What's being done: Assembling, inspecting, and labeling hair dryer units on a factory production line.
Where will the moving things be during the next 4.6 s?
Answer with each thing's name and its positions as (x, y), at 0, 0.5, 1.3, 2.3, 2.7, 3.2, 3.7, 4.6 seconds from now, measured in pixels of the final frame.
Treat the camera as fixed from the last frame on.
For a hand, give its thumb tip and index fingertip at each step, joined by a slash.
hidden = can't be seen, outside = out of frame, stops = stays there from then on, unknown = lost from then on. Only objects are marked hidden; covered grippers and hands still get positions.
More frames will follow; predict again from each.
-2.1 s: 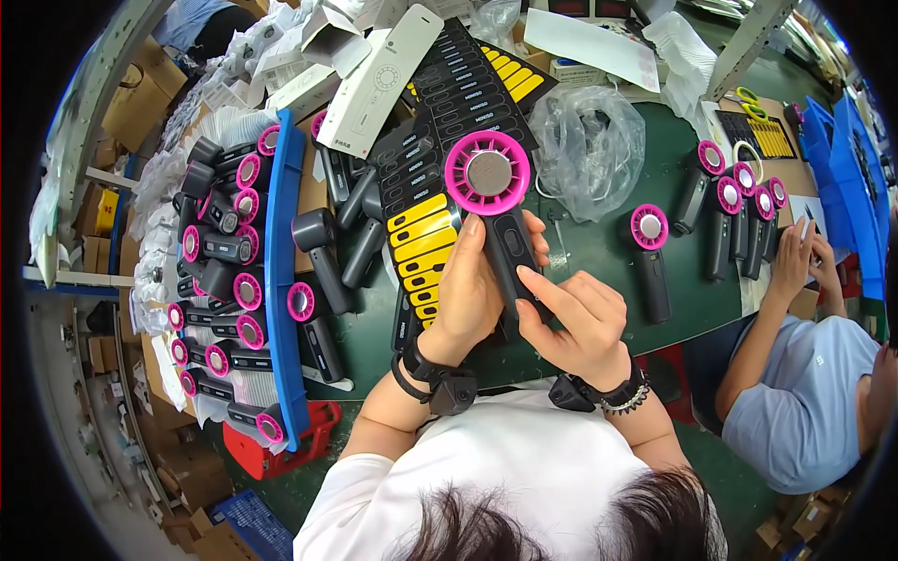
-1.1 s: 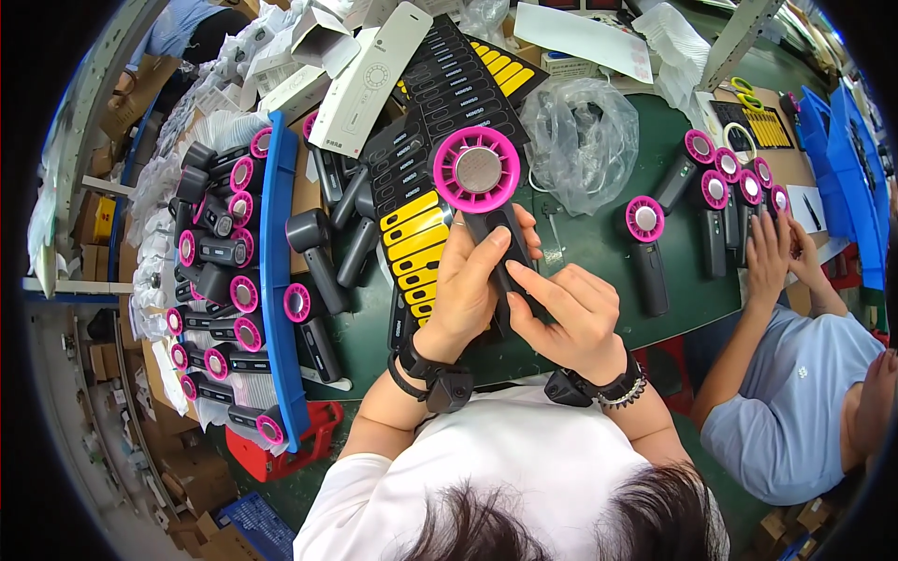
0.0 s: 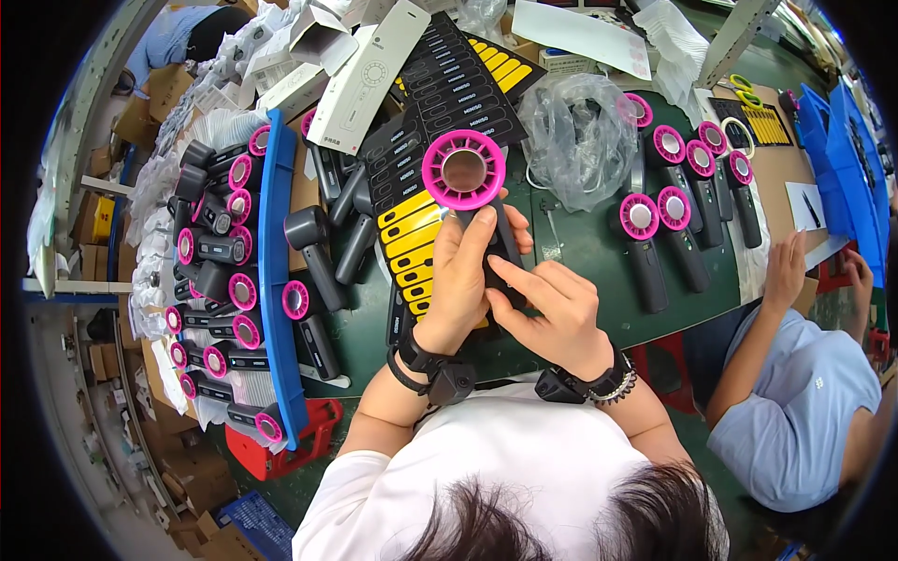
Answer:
black handheld fan-style dryer with pink ring: (478, 217) (475, 203) (483, 209) (494, 192) (477, 199) (476, 212) (464, 207) (444, 198)
left hand: (484, 207)/(501, 192) (495, 219)/(500, 181) (500, 223)/(508, 186) (513, 206)/(525, 176) (482, 205)/(501, 175) unknown
right hand: (501, 292)/(498, 262) (509, 305)/(503, 277) (510, 311)/(509, 295) (526, 294)/(526, 282) (503, 306)/(501, 297) (504, 323)/(506, 309) (498, 316)/(502, 301) (480, 303)/(490, 285)

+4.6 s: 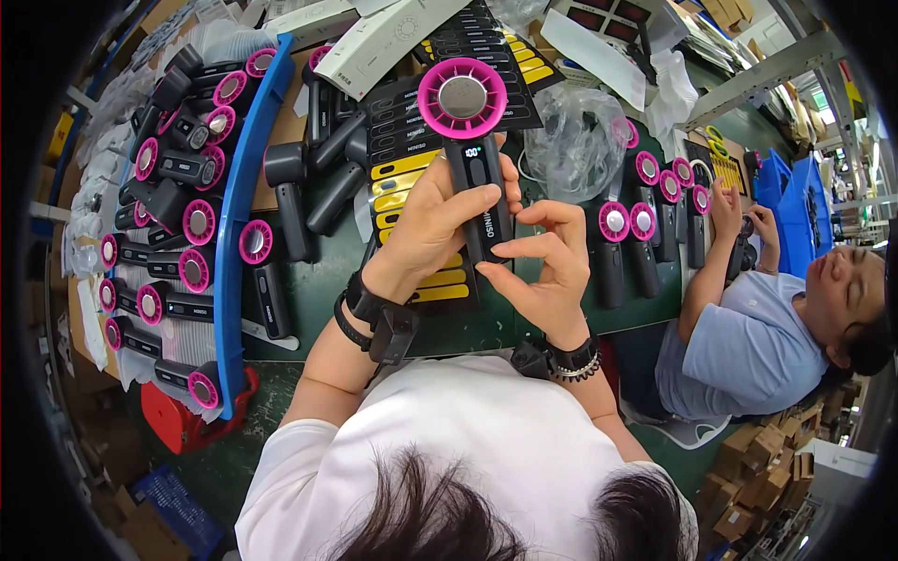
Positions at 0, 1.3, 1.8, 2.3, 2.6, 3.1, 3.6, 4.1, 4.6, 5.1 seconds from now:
black handheld fan-style dryer with pink ring: (473, 157) (475, 158) (478, 158) (484, 161) (486, 163) (492, 174) (499, 188) (496, 190) (496, 194) (511, 198)
left hand: (493, 192)/(500, 138) (500, 206)/(503, 141) (495, 218)/(504, 141) (485, 227)/(512, 148) (476, 224)/(514, 152) (478, 230)/(518, 175) (490, 237)/(517, 177) (490, 236)/(514, 185) (500, 233)/(520, 190) (514, 236)/(524, 189)
right hand: (480, 266)/(499, 248) (479, 264)/(496, 247) (482, 265)/(499, 246) (513, 244)/(524, 208) (500, 230)/(524, 150) (502, 251)/(525, 149) (499, 213)/(534, 137) (496, 215)/(531, 143) (496, 212)/(528, 148) (509, 202)/(533, 148)

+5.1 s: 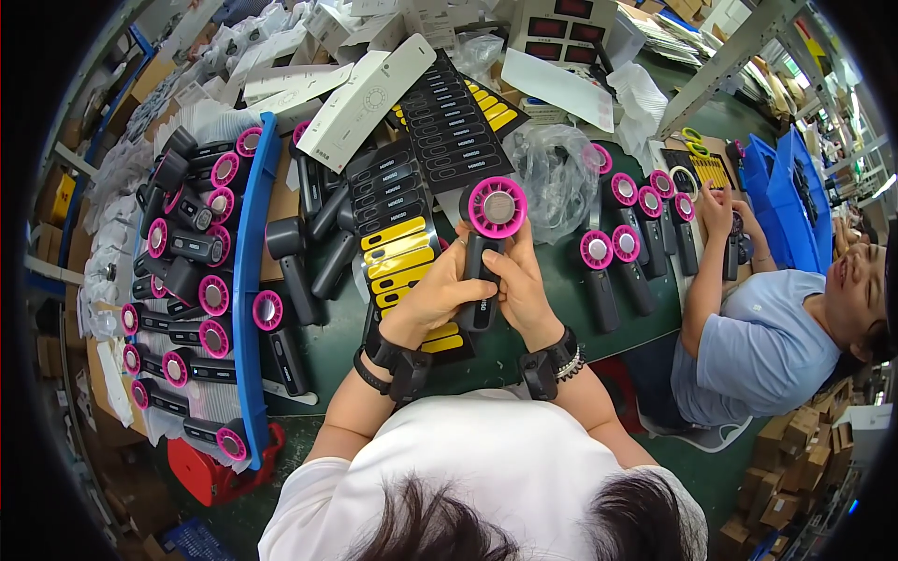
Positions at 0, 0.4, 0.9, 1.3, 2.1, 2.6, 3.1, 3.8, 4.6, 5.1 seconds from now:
black handheld fan-style dryer with pink ring: (485, 250) (508, 244) (511, 231) (512, 234) (244, 334) (167, 434) (191, 416) (201, 420) stops
left hand: (490, 288)/(495, 241) (510, 286)/(508, 230) (509, 273)/(519, 246) (506, 281)/(520, 240) (287, 304)/(274, 288) (175, 389)/(158, 406) (188, 386)/(174, 403) (206, 378)/(156, 367) (213, 375)/(174, 368) (212, 374)/(178, 372)
right hand: (480, 256)/(499, 198) (507, 256)/(515, 208) (503, 252)/(505, 195) (503, 265)/(511, 203) (506, 272)/(498, 251) (519, 262)/(511, 246) (524, 262)/(514, 247) unknown

